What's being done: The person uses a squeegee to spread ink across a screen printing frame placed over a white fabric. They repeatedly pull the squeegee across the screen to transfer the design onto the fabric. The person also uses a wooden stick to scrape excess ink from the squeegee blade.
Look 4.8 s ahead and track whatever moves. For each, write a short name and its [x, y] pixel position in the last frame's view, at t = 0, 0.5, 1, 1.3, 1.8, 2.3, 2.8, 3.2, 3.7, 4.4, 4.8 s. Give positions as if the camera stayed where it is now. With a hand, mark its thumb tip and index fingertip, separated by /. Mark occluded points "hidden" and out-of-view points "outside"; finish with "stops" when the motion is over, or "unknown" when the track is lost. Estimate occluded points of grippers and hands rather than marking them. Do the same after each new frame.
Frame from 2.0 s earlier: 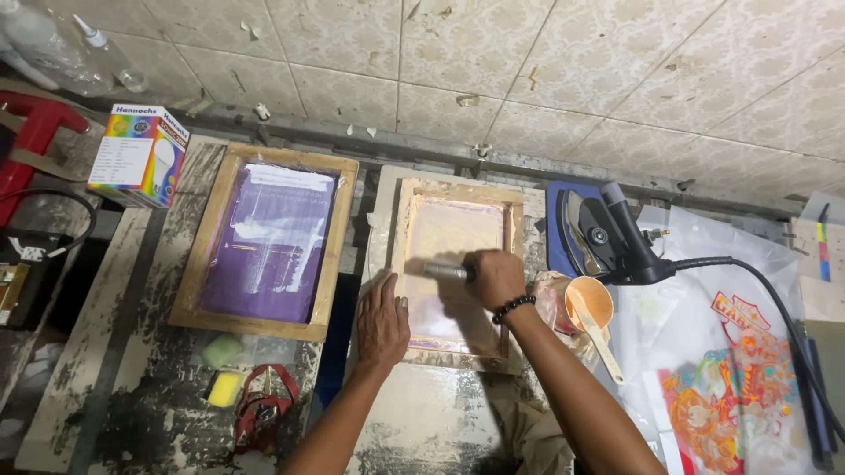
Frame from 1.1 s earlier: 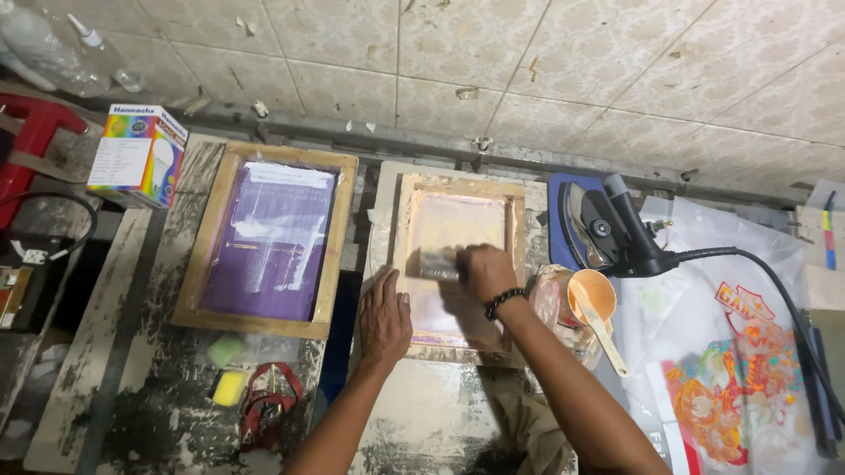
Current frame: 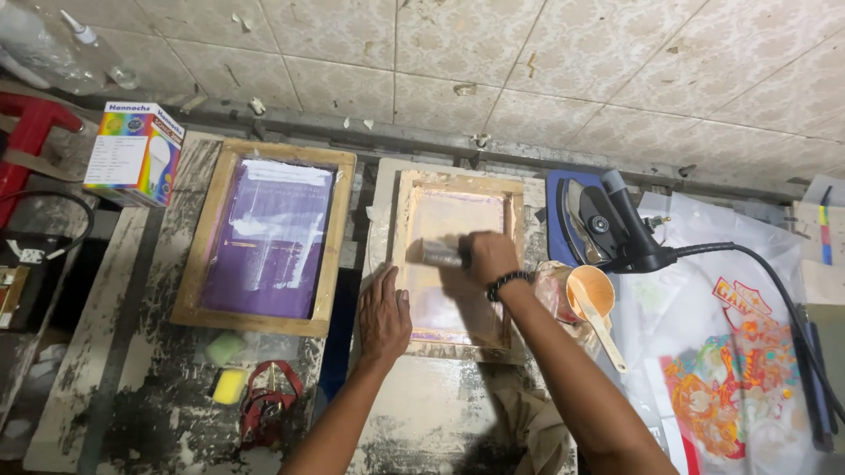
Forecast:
metal-handled squeegee: [452, 255] [454, 236] [456, 211] [452, 288] [450, 254] [458, 210] [466, 301] [449, 254] [451, 218] [459, 232] [465, 238]
right hand: [470, 263]/[472, 257] [468, 244]/[467, 242] [471, 226]/[475, 210] [473, 301]/[470, 293] [462, 262]/[458, 261] [480, 208]/[478, 214] [485, 305]/[481, 304] [464, 267]/[458, 261] [476, 218]/[472, 221] [478, 241]/[472, 238] [483, 246]/[480, 243]

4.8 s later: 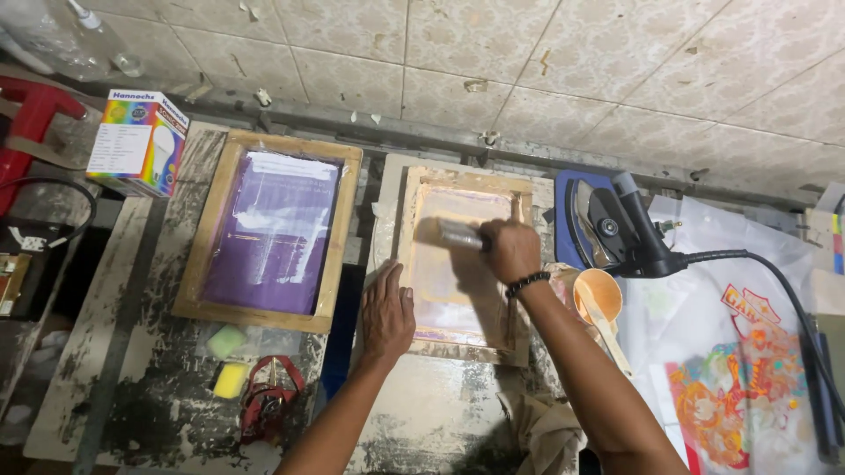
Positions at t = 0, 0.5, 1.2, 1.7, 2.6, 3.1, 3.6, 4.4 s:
metal-handled squeegee: [469, 237] [466, 301] [465, 263] [450, 270] [472, 220] [466, 311] [457, 271] [452, 312]
right hand: [487, 247]/[484, 243] [484, 315]/[486, 306] [486, 267]/[479, 264] [471, 283]/[468, 277] [487, 229]/[486, 227] [474, 326]/[484, 315] [466, 282]/[465, 282] [468, 319]/[468, 314]

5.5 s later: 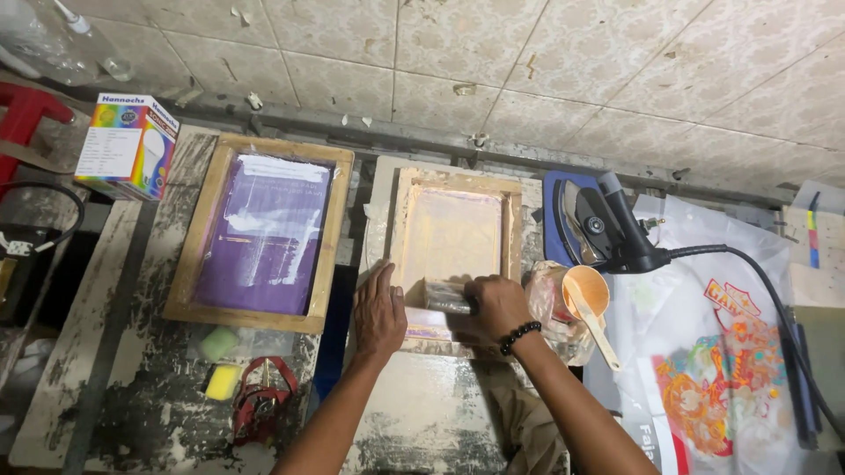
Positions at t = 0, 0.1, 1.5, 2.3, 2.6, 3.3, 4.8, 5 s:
metal-handled squeegee: [457, 297] [462, 309] [442, 238] [457, 274] [457, 217] [449, 235] [449, 279] [461, 222]
right hand: [473, 309]/[476, 303] [471, 319]/[477, 312] [463, 243]/[462, 243] [477, 281]/[474, 278] [480, 218]/[474, 219] [462, 241]/[461, 244] [465, 288]/[459, 284] [478, 235]/[477, 231]

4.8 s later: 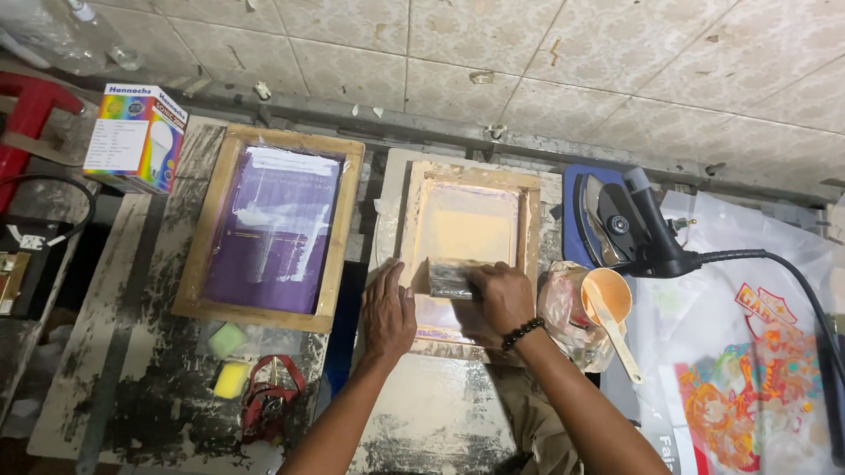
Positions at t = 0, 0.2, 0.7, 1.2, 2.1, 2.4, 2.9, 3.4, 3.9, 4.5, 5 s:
metal-handled squeegee: [459, 280] [473, 220] [470, 307] [463, 274] [469, 282] [460, 255] [470, 222] [472, 288] [468, 269] [450, 295] [460, 256]
right hand: [476, 290]/[470, 285] [491, 234]/[490, 230] [487, 322]/[484, 316] [474, 283]/[472, 282] [494, 288]/[492, 284] [471, 273]/[470, 267] [495, 227]/[493, 223] [484, 303]/[487, 289] [484, 277]/[481, 277] [467, 313]/[470, 305] [471, 267]/[467, 258]

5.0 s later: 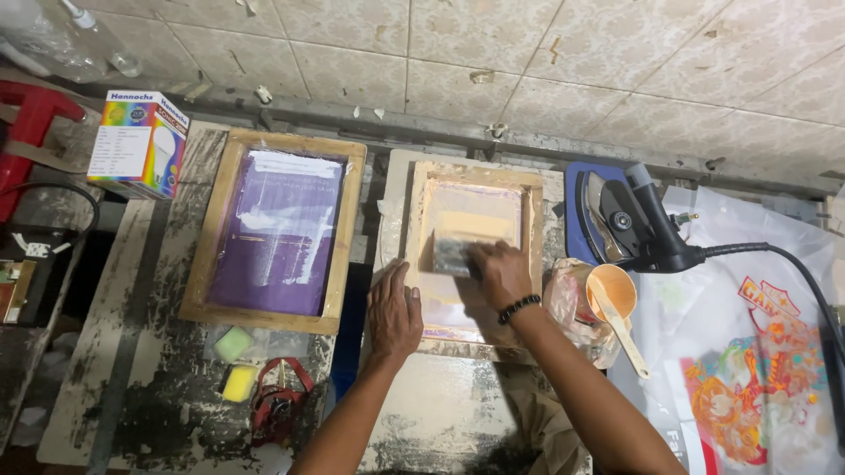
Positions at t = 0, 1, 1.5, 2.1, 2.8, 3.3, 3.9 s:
metal-handled squeegee: [463, 256] [475, 291] [511, 282] [541, 300] [679, 261] [592, 272] [488, 284]
wooden screen frame with peach ink: [475, 259] [475, 259] [475, 259] [472, 262] [500, 233] [482, 277] [473, 274]
left hand: [413, 288]/[409, 262] [416, 290]/[409, 266] [434, 362]/[421, 310] [411, 356]/[413, 335] [438, 261]/[439, 247] [417, 364]/[425, 340] [410, 309]/[402, 279]
right hand: [474, 266]/[471, 258] [498, 308]/[499, 301] [533, 293]/[539, 270] [550, 298]/[554, 289] [683, 264]/[688, 268] [607, 276]/[606, 265] [490, 289]/[494, 275]

